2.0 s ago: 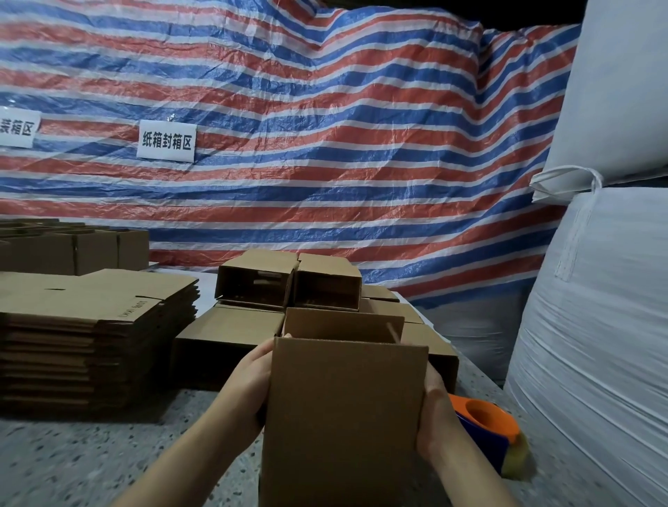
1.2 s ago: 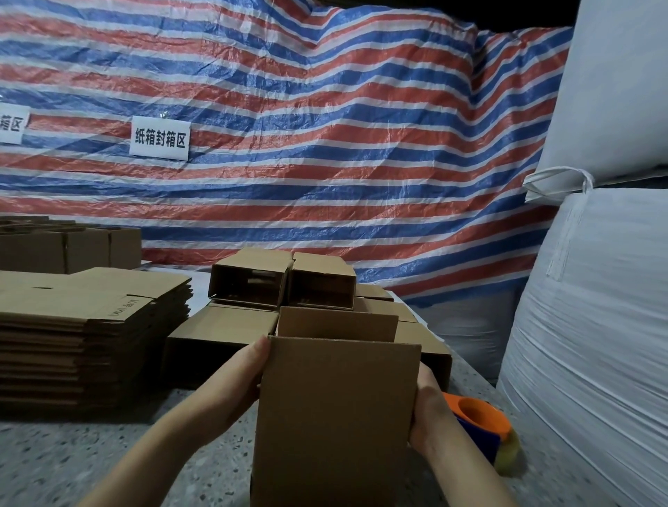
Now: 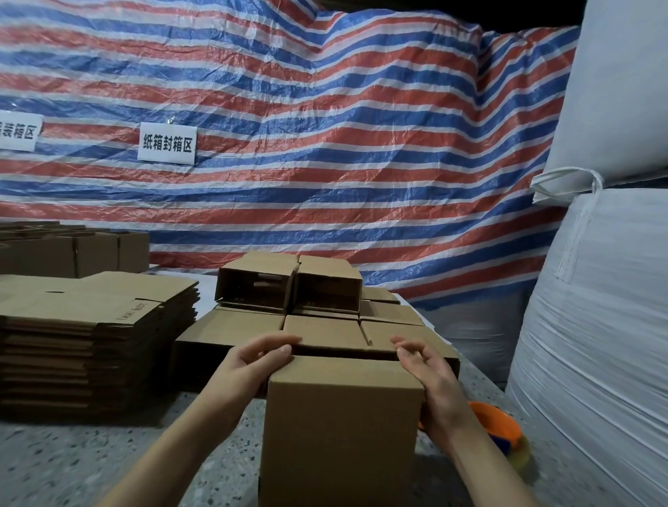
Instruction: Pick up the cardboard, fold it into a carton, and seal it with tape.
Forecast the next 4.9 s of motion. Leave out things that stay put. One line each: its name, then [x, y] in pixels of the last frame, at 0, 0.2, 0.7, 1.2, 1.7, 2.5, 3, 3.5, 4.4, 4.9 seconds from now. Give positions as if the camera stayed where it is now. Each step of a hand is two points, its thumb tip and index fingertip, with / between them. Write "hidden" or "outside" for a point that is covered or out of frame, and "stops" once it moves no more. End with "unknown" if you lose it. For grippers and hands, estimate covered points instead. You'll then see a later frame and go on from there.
orange and blue tape dispenser: [493, 434] [493, 434] [493, 434] [472, 435] [468, 425] [410, 301] [385, 314] [385, 314] [383, 323] [382, 324]
left hand: [289, 350]/[301, 334] [286, 349]/[304, 353] [362, 363]/[368, 349] [369, 366]/[375, 348] [367, 365]/[371, 344] [357, 361]/[371, 345] [293, 283]/[317, 316] [293, 305]/[302, 311] [260, 346]/[263, 367] [273, 359]/[280, 382]
right hand: [398, 351]/[388, 348] [397, 355]/[392, 363] [395, 355]/[388, 361] [439, 367]/[456, 384] [431, 425]/[458, 424] [399, 242]/[397, 279] [359, 271]/[367, 299] [352, 272]/[367, 296] [329, 297]/[360, 305] [327, 300]/[355, 308]

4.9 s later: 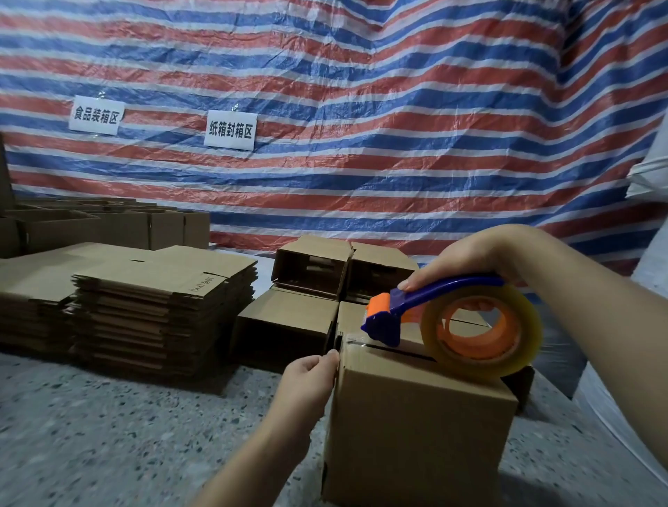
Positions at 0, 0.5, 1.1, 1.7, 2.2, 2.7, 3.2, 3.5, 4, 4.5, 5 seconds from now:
orange and blue tape dispenser: [464, 322] [464, 322] [463, 323] [534, 331] [538, 350] [599, 372] [596, 390] [645, 385] [588, 438] [551, 449] [611, 463]
left hand: [337, 345]/[344, 370] [324, 340]/[336, 352] [374, 344]/[360, 296] [376, 349]/[377, 322] [454, 391]/[422, 338] [451, 391]/[423, 344] [515, 417]/[473, 345] [522, 418]/[479, 351] [515, 414]/[482, 356] [516, 415]/[485, 352] [482, 409]/[490, 350]
right hand: [401, 291]/[426, 302] [401, 290]/[425, 303] [399, 288]/[426, 303] [469, 302]/[492, 312] [471, 319]/[496, 330] [533, 334]/[559, 355] [533, 341]/[554, 370] [581, 338]/[594, 367] [531, 423]/[575, 416] [500, 419]/[540, 458] [506, 383]/[467, 347]

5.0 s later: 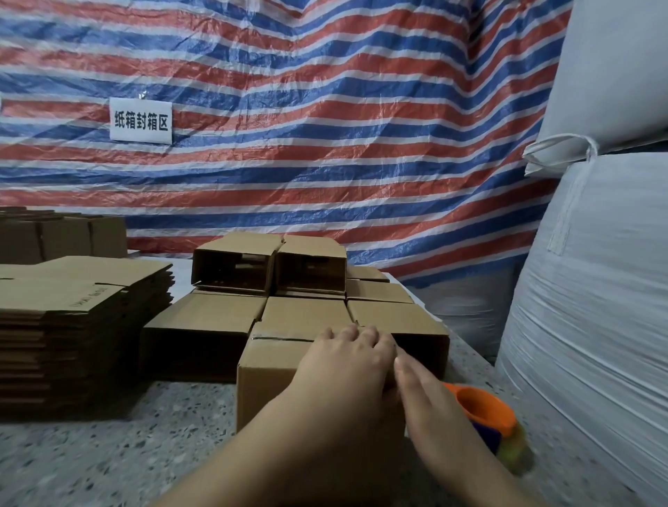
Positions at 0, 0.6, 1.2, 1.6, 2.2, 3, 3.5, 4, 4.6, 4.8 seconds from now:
brown cardboard carton: [322, 412] [321, 414] [332, 405] [327, 418] [392, 239] [382, 236] [369, 254] stops
left hand: [388, 384]/[396, 325] [337, 299]/[327, 252] [266, 319]/[264, 354] [241, 355]/[242, 388] [371, 207]/[351, 190] [360, 232]/[356, 219] [354, 254]/[344, 251] [344, 199]/[339, 210] [231, 232]/[207, 257] [153, 250]/[135, 237]
right hand: [398, 355]/[372, 326] [410, 349]/[410, 326] [387, 321]/[377, 358] [398, 365]/[388, 397] [450, 227]/[439, 233] [404, 222]/[400, 234] [395, 239]/[395, 255] [406, 225]/[402, 239] [350, 247]/[354, 272] [329, 257]/[335, 283]

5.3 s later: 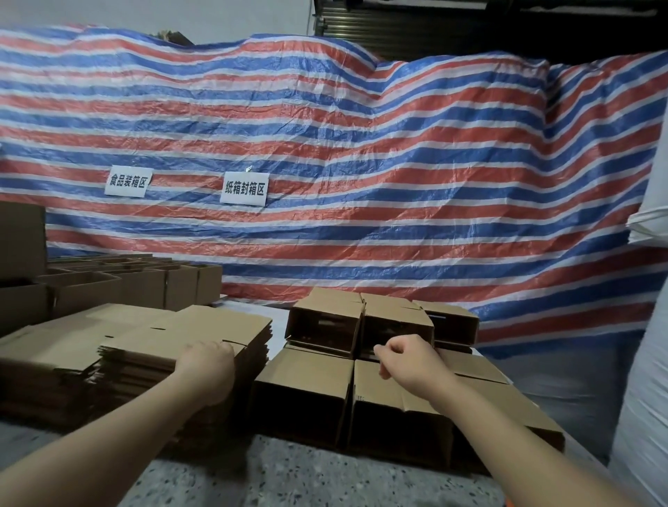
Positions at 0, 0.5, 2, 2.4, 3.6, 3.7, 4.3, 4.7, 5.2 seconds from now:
brown cardboard carton: [186, 335] [198, 325] [411, 466] [407, 462] [435, 500] [435, 500] [436, 503] stops
left hand: [225, 361]/[220, 351] [255, 308]/[251, 303] [372, 370]/[372, 390] [357, 361]/[379, 380] [372, 398]/[404, 425] [382, 403]/[405, 419] unknown
right hand: [376, 343]/[378, 370] [377, 327]/[381, 347] [516, 383]/[515, 402] [510, 383]/[491, 404] [518, 427]/[497, 463] [517, 426]/[494, 461] unknown

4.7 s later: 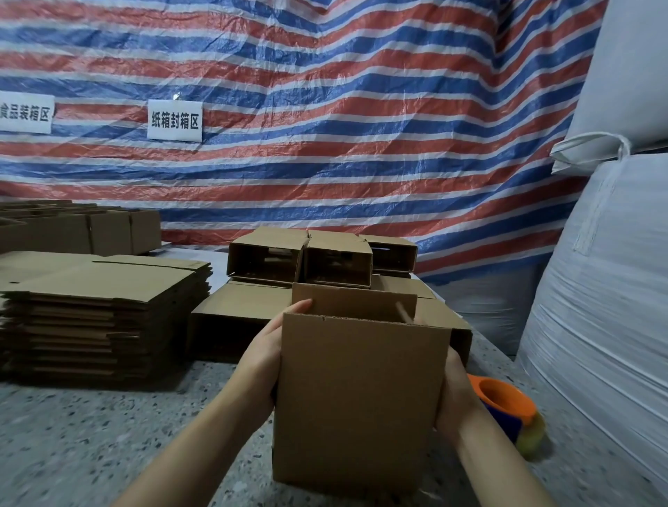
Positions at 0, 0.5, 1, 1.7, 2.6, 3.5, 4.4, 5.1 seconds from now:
orange and blue tape dispenser: [504, 413] [504, 413] [504, 413] [504, 413] [504, 413] [485, 367] [403, 288] [439, 294]
brown cardboard carton: [358, 392] [358, 393] [355, 401] [355, 402] [355, 404] [356, 406] [361, 399] [361, 399]

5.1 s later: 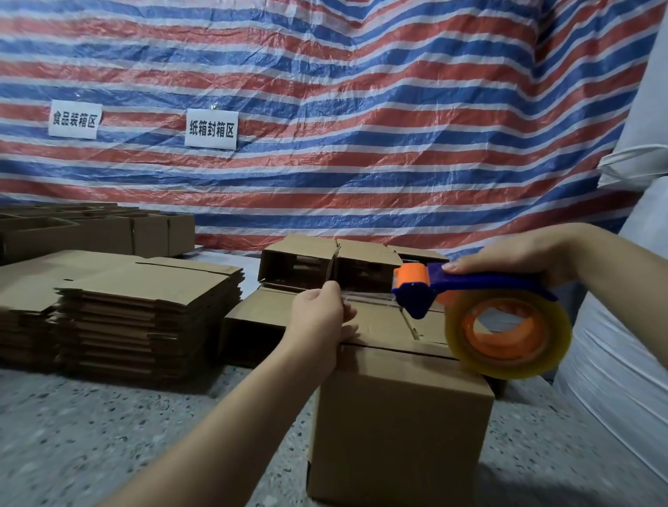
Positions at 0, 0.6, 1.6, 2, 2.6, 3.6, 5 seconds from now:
orange and blue tape dispenser: [491, 317] [465, 317] [454, 320] [455, 320] [454, 320] [532, 352] [609, 372]
left hand: [334, 292]/[345, 298] [321, 322]/[327, 337] [318, 333]/[320, 366] [320, 335]/[323, 378] [348, 345]/[323, 311] [457, 391]/[411, 334] [504, 408]/[469, 339]
right hand: [446, 277]/[454, 292] [402, 291]/[432, 301] [389, 300]/[416, 314] [388, 302]/[416, 309] [388, 301]/[416, 308] [468, 324]/[497, 342] [535, 352]/[572, 360]

